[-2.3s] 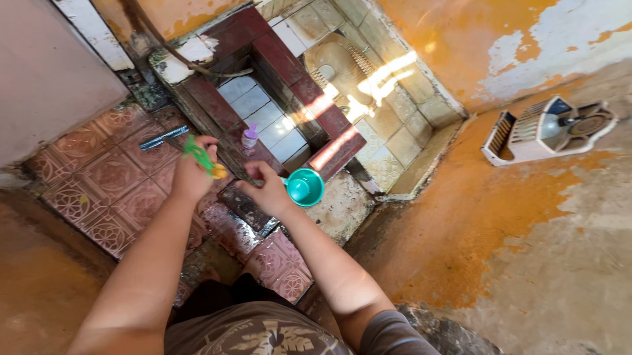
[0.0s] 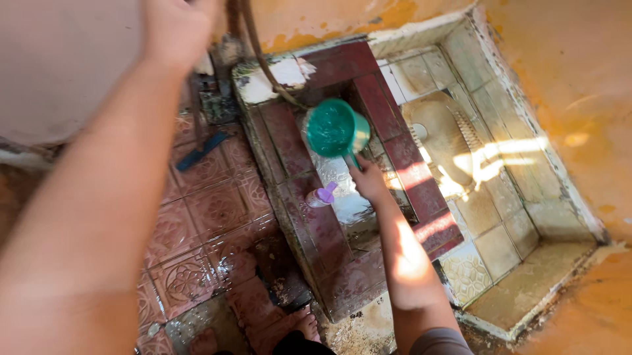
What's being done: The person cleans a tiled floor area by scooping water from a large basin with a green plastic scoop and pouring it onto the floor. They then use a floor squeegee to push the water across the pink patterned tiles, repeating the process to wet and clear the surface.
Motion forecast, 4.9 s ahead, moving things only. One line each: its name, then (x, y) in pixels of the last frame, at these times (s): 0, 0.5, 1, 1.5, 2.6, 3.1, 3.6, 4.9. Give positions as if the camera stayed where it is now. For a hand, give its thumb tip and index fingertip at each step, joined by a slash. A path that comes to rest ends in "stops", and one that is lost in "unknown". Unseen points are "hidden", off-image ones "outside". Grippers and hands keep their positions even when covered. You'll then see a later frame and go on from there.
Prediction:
green plastic water scoop: (335, 130) (259, 52) (213, 6) outside (341, 191) (317, 99) (155, 20) outside
floor squeegee with yellow grip and blue head: hidden (205, 74) (170, 64) (180, 52) (248, 70) (195, 85) (113, 60) (100, 66)
right hand: (349, 167)/(353, 158) (269, 115)/(282, 91) (235, 100)/(248, 60) (237, 99)/(242, 54) (346, 204)/(347, 216) (334, 157)/(336, 144) (185, 134)/(210, 104) (287, 93)/(272, 129)

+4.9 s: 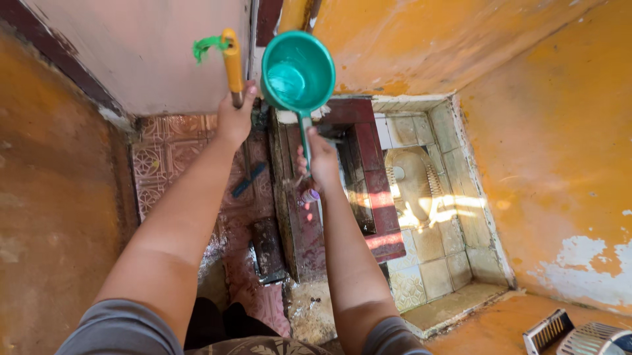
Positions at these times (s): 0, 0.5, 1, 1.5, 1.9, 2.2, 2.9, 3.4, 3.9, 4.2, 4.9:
green plastic water scoop: (298, 77) (282, 57) (294, 59) (277, 61) (269, 71) (275, 75) (317, 71) (353, 145) (329, 102) (321, 21) (343, 14)
floor squeegee with yellow grip and blue head: (237, 99) (243, 68) (252, 70) (250, 69) (231, 89) (243, 103) (251, 100) (286, 118) (281, 102) (265, 84) (266, 59)
left hand: (254, 90)/(251, 88) (254, 72)/(250, 80) (253, 74)/(246, 51) (252, 70)/(241, 38) (247, 88)/(241, 79) (246, 108)/(245, 102) (259, 106)/(255, 108) (286, 125)/(292, 123) (286, 109)/(285, 107) (275, 99)/(274, 98) outside
right hand: (313, 130)/(302, 143) (306, 106)/(305, 113) (262, 66)/(270, 64) (284, 73)/(301, 74) (276, 106)/(281, 116) (276, 117)/(286, 108) (317, 134)/(324, 117) (339, 175)/(349, 169) (303, 121)/(313, 123) (266, 61)/(296, 60) (285, 29)/(311, 46)

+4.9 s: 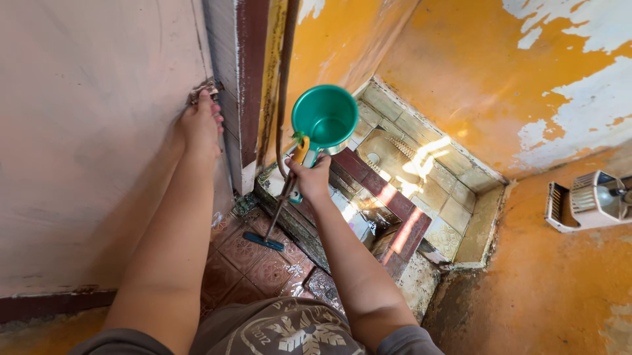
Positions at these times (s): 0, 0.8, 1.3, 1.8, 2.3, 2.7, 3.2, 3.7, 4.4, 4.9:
green plastic water scoop: (324, 120) (337, 127) (357, 141) (387, 159) (375, 162) (353, 150) (343, 127) (356, 113) (362, 120) (361, 114)
floor squeegee with yellow grip and blue head: (287, 187) (299, 185) (320, 197) (348, 212) (344, 203) (324, 193) (329, 174) (338, 149) stops
white bottle with purple flip cap: (346, 233) (346, 233) (346, 233) (346, 233) (346, 233) (346, 233) (346, 233) (346, 233) (341, 240) (368, 181)
pale pink door with metal latch: (99, 143) (124, 144) (160, 172) (179, 215) (124, 266) stops
left hand: (205, 95)/(214, 104) (206, 109)/(211, 113) (291, 178)/(291, 177) (273, 247)/(261, 228) (349, 212)/(340, 197) (343, 193)/(340, 189) (348, 171)/(347, 161) (353, 149)/(347, 148) (357, 141)/(350, 141) (351, 148)/(344, 150)
right hand: (289, 159)/(312, 154) (302, 160)/(323, 157) (329, 173)/(345, 168) (360, 188)/(364, 184) (357, 199)/(358, 190) (359, 174)/(354, 178) (353, 168)/(348, 167) (365, 232)/(370, 225) (340, 247)/(349, 238) (366, 185)/(371, 182)

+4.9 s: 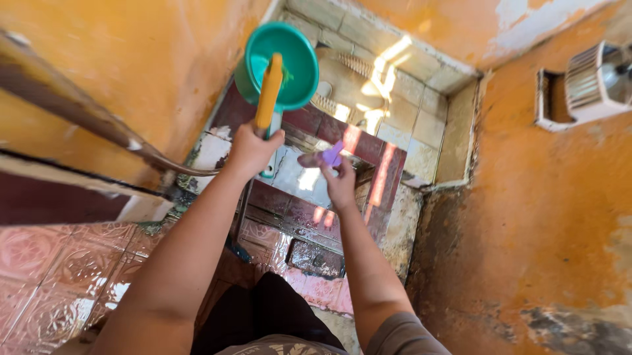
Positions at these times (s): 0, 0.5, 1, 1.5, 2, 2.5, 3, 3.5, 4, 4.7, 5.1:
green plastic water scoop: (279, 69) (255, 98) (114, 203) outside outside outside outside outside outside outside outside
floor squeegee with yellow grip and blue head: (258, 138) (208, 172) (74, 285) outside outside outside outside outside outside outside outside
white bottle with purple flip cap: (322, 158) (280, 104) (166, 168) outside outside outside outside outside outside outside outside
left hand: (282, 133)/(272, 136) (246, 174)/(227, 148) (127, 274)/(128, 241) outside outside outside outside outside outside outside outside
right hand: (321, 165)/(327, 156) (282, 118)/(300, 95) (168, 180)/(172, 158) outside outside outside outside outside outside outside outside

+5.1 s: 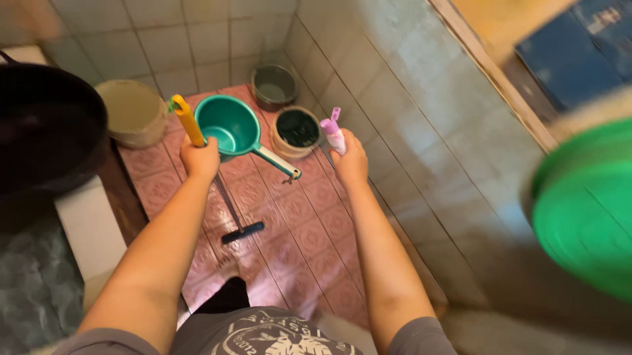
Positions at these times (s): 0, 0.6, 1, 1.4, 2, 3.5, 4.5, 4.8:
green plastic water scoop: (229, 127) (168, 97) (149, 90) (145, 90) (109, 111) (6, 129) stops
floor squeegee with yellow grip and blue head: (206, 158) (152, 115) (140, 98) (136, 95) (102, 117) (84, 121) (114, 124) (99, 132)
white bottle with purple flip cap: (335, 135) (262, 34) outside outside outside (221, 32) (212, 57) (167, 38)
left hand: (211, 139)/(204, 138) (150, 94)/(139, 90) (136, 79)/(122, 74) (132, 76)/(123, 75) (94, 97)/(88, 101) (76, 91)/(78, 97) (111, 104)/(110, 103) (92, 111)/(93, 110)
right hand: (331, 150)/(339, 132) (281, 54)/(276, 47) (235, 10)/(234, 7) outside outside (230, 46)/(230, 45) (219, 72)/(219, 70) (179, 53)/(180, 52)

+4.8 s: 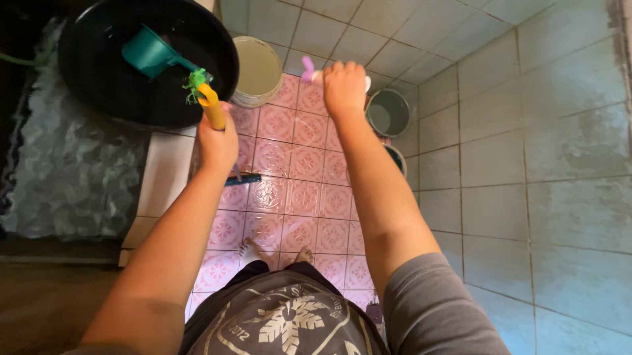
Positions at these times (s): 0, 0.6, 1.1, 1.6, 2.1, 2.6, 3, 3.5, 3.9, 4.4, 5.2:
floor squeegee with yellow grip and blue head: (220, 131) (214, 120) (219, 105) (144, 154) (101, 180) (93, 167) (127, 155) (166, 145) (161, 179) (205, 188) outside
white bottle with purple flip cap: (337, 79) (341, 56) (331, 38) (237, 88) (184, 151) (175, 154) (167, 155) stops
left hand: (226, 110)/(227, 106) (219, 99)/(222, 98) (224, 86)/(226, 82) (145, 128)/(154, 131) (100, 156)/(110, 155) (86, 145)/(87, 145) (129, 135)/(128, 135) (178, 124)/(148, 105) (132, 177)/(100, 149) (147, 199)/(62, 176) outside
right hand: (333, 80)/(334, 78) (333, 69)/(344, 55) (320, 52)/(328, 39) (238, 100)/(237, 84) (189, 158)/(183, 146) (181, 162)/(174, 150) (193, 147)/(193, 136) (126, 131)/(115, 101) (112, 160)/(99, 145) (165, 160)/(159, 149) outside

